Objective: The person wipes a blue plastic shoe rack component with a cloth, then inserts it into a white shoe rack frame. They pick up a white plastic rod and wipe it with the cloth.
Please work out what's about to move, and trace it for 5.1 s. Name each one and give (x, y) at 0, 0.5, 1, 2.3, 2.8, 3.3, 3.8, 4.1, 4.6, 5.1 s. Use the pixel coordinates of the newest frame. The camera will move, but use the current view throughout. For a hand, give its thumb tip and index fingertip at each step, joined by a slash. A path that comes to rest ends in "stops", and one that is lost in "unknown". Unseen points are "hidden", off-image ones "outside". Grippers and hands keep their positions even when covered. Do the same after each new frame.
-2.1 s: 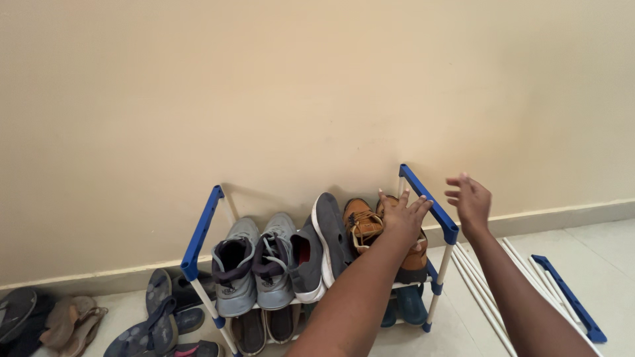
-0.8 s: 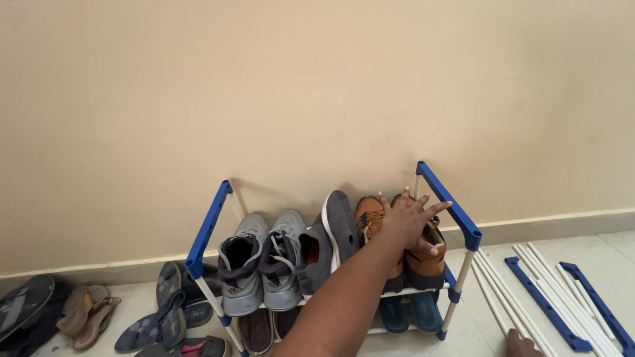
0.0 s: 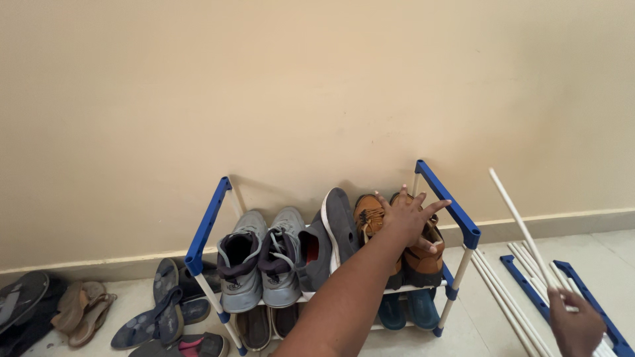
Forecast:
white plastic rod: (540, 261) (488, 179) (334, 124) (157, 286) (163, 296) (167, 297) (142, 236) (157, 232) (179, 205) (207, 217)
beige cloth rag: hidden hidden (286, 356) (286, 356) (286, 356) (270, 350) (281, 337) (285, 342) stops
left hand: (435, 259)/(447, 199) (445, 231)/(424, 178) (219, 83)/(244, 70) (156, 264)/(168, 250) (164, 271)/(173, 259) (165, 269)/(175, 259) (102, 203)/(114, 189) (48, 181)/(58, 162) (103, 179)/(114, 162) (106, 184)/(117, 170)
right hand: (551, 285)/(559, 291) (496, 189)/(502, 187) (366, 150)/(371, 144) (289, 355)/(294, 354) (285, 347)/(291, 347) (294, 306)/(297, 306) (312, 286)/(309, 293) (314, 291)/(309, 301) (311, 293)/(311, 301) (308, 296)/(307, 304)

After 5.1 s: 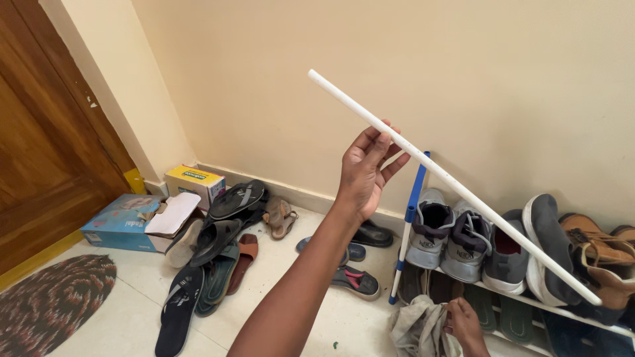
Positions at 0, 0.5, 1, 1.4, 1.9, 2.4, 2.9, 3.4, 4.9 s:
white plastic rod: (454, 185) (463, 171) (450, 166) (447, 157) (444, 123) (443, 154) (406, 167) (328, 116) (312, 136)
beige cloth rag: (421, 328) (419, 328) (417, 328) (418, 329) (416, 330) (417, 328) (418, 329) (416, 329) (441, 327)
left hand: (385, 135)/(390, 126) (381, 123)/(387, 103) (354, 115)/(363, 90) (353, 112)/(358, 83) (366, 97)/(374, 70) (353, 106)/(361, 79) (288, 115)/(293, 99) (159, 104)/(147, 66) (297, 122)/(304, 109)
right hand: (448, 300)/(445, 307) (444, 301)/(441, 307) (443, 300)/(438, 306) (442, 300)/(437, 307) (439, 302)/(434, 308) (442, 299)/(440, 306) (444, 301)/(442, 307) (441, 300)/(438, 308) (485, 293)/(487, 298)

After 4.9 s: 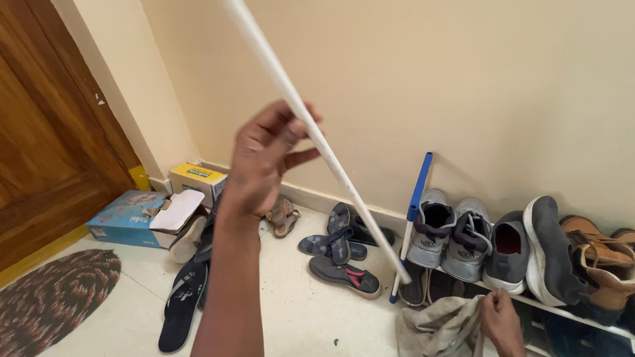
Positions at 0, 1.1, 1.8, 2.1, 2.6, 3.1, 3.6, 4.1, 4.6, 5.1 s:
white plastic rod: (317, 137) (392, 234) hidden hidden hidden (384, 233) (380, 236) (376, 238) (370, 250) (370, 253)
beige cloth rag: (442, 328) (412, 265) (386, 265) (380, 266) (378, 268) (362, 292) (371, 268) (367, 292) (360, 317) (357, 331)
left hand: (303, 122)/(310, 110) (386, 255)/(392, 245) (375, 206)/(376, 203) (405, 196)/(406, 192) (400, 200)/(403, 193) (378, 197)/(384, 189) (376, 196)/(382, 190) (377, 180)/(376, 177) (361, 176)/(371, 177) (364, 176)/(375, 182)
right hand: (485, 295)/(487, 300) (448, 211)/(451, 202) (410, 208)/(414, 204) (407, 206)/(411, 203) (406, 204)/(409, 200) (389, 242)/(386, 238) (382, 200)/(388, 199) (374, 240)/(381, 242) (370, 278)/(374, 278) (368, 313)/(373, 306)

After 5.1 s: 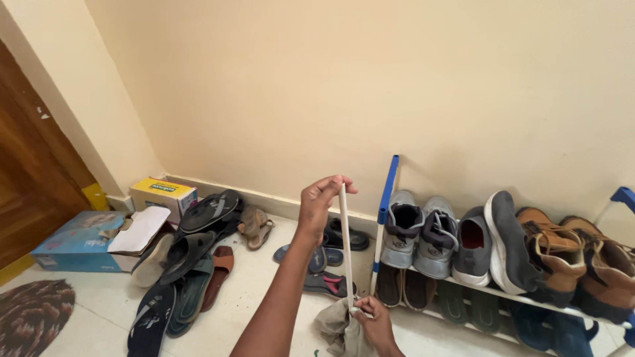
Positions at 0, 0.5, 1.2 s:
white plastic rod: (347, 252) (348, 218) (344, 247)
beige cloth rag: (341, 330) (346, 277) (336, 305)
right hand: (351, 312)/(356, 304) (351, 228)/(360, 219) (347, 261)/(346, 261)

